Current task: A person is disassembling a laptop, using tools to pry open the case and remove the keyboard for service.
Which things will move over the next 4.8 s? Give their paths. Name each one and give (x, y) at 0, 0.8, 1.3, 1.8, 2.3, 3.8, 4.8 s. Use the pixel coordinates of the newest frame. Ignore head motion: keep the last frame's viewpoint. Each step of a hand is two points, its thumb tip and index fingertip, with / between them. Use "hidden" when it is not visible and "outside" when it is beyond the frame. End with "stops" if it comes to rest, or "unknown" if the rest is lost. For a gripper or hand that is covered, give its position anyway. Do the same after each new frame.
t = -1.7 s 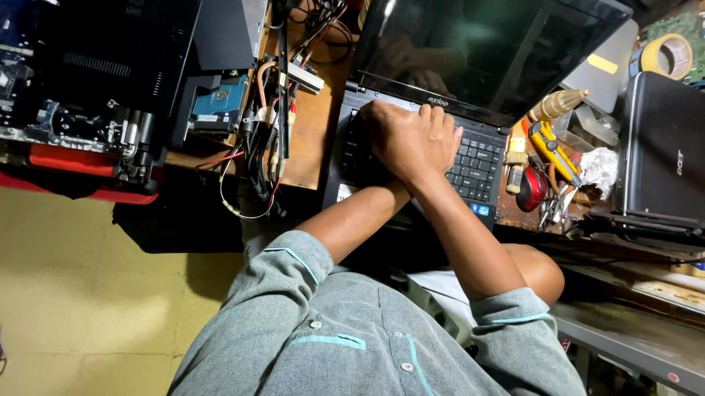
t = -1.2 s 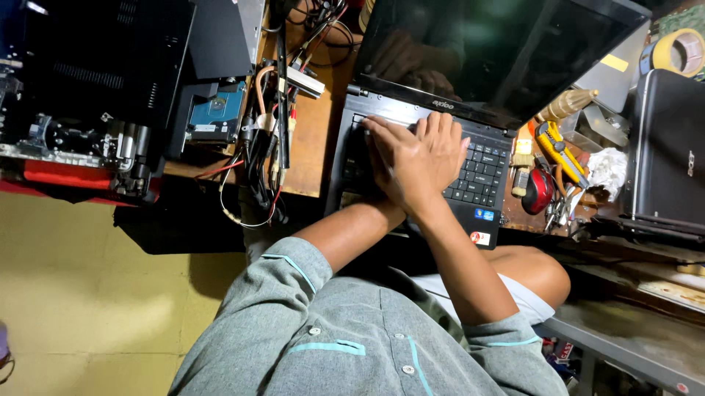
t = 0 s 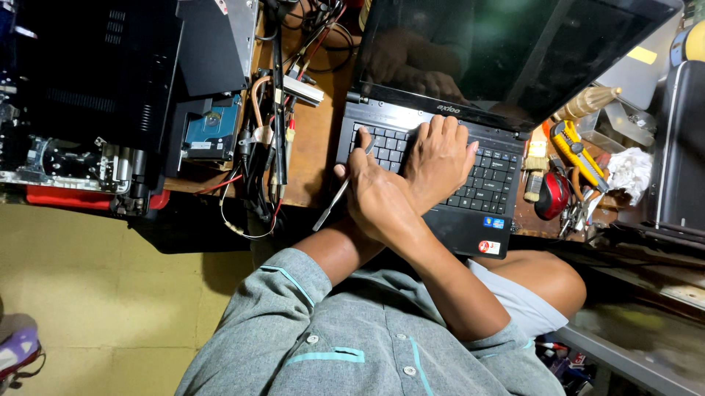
black laptop keyboard: (432, 171) (432, 171) (432, 171) (432, 171) (432, 171) (431, 221) (462, 147)
thin metal pry tool: (343, 186) (415, 152) (405, 148) (402, 149) (401, 164) (516, 154) (485, 194)
left hand: (478, 144)/(459, 145) (405, 146)/(390, 131) (457, 115)/(399, 113) (398, 131)/(382, 125) (473, 139)/(413, 128) (436, 251)/(427, 248) (487, 118)/(478, 112)
right hand: (339, 166)/(354, 178) (381, 147)/(416, 144) (377, 135)/(424, 130) (391, 126)/(432, 128) (384, 134)/(427, 134) (521, 176)/(502, 178) (483, 199)/(478, 196)

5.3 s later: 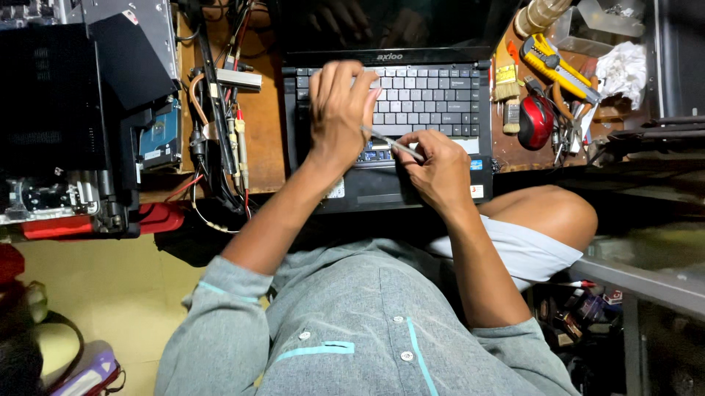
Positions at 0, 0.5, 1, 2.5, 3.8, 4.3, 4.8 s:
thin metal pry tool: (393, 144) (458, 132) (451, 129) (425, 142) (499, 130) (493, 101) (473, 141)
left hand: (373, 87)/(372, 78) (367, 154)/(365, 148) (371, 159)/(366, 148) (372, 157)/(365, 143) (363, 154)/(360, 142) (322, 130)/(301, 115) (314, 104)/(292, 88)
right hand: (398, 146)/(405, 146) (444, 119)/(415, 133) (414, 128)/(412, 145) (394, 140)/(396, 150) (461, 127)/(439, 144) (479, 118)/(466, 107) (469, 128)/(443, 123)

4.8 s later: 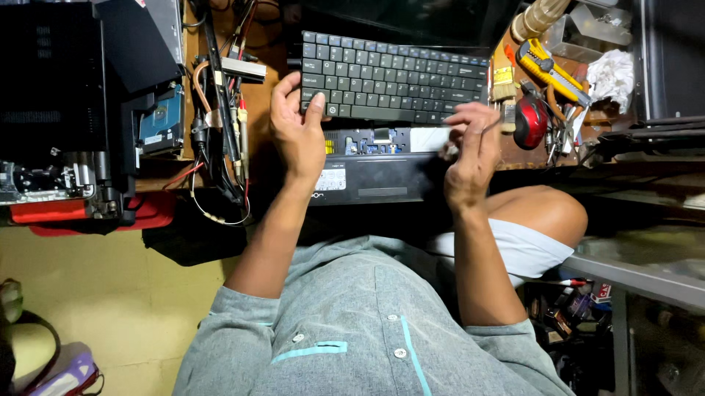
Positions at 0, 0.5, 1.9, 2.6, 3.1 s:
black laptop keyboard: (394, 80) (387, 82) (388, 84) (394, 79) (400, 52)
thin metal pry tool: (476, 134) (412, 141) (409, 137) (377, 121) (389, 109)
left hand: (320, 96)/(299, 79) (316, 98)/(299, 76) (318, 101)/(300, 78) (314, 101)/(301, 89) (304, 101)/(291, 91)
right hand: (473, 121)/(446, 117) (386, 141)/(382, 139) (382, 137)/(380, 139) (380, 134)/(396, 127) (386, 117)/(390, 113)

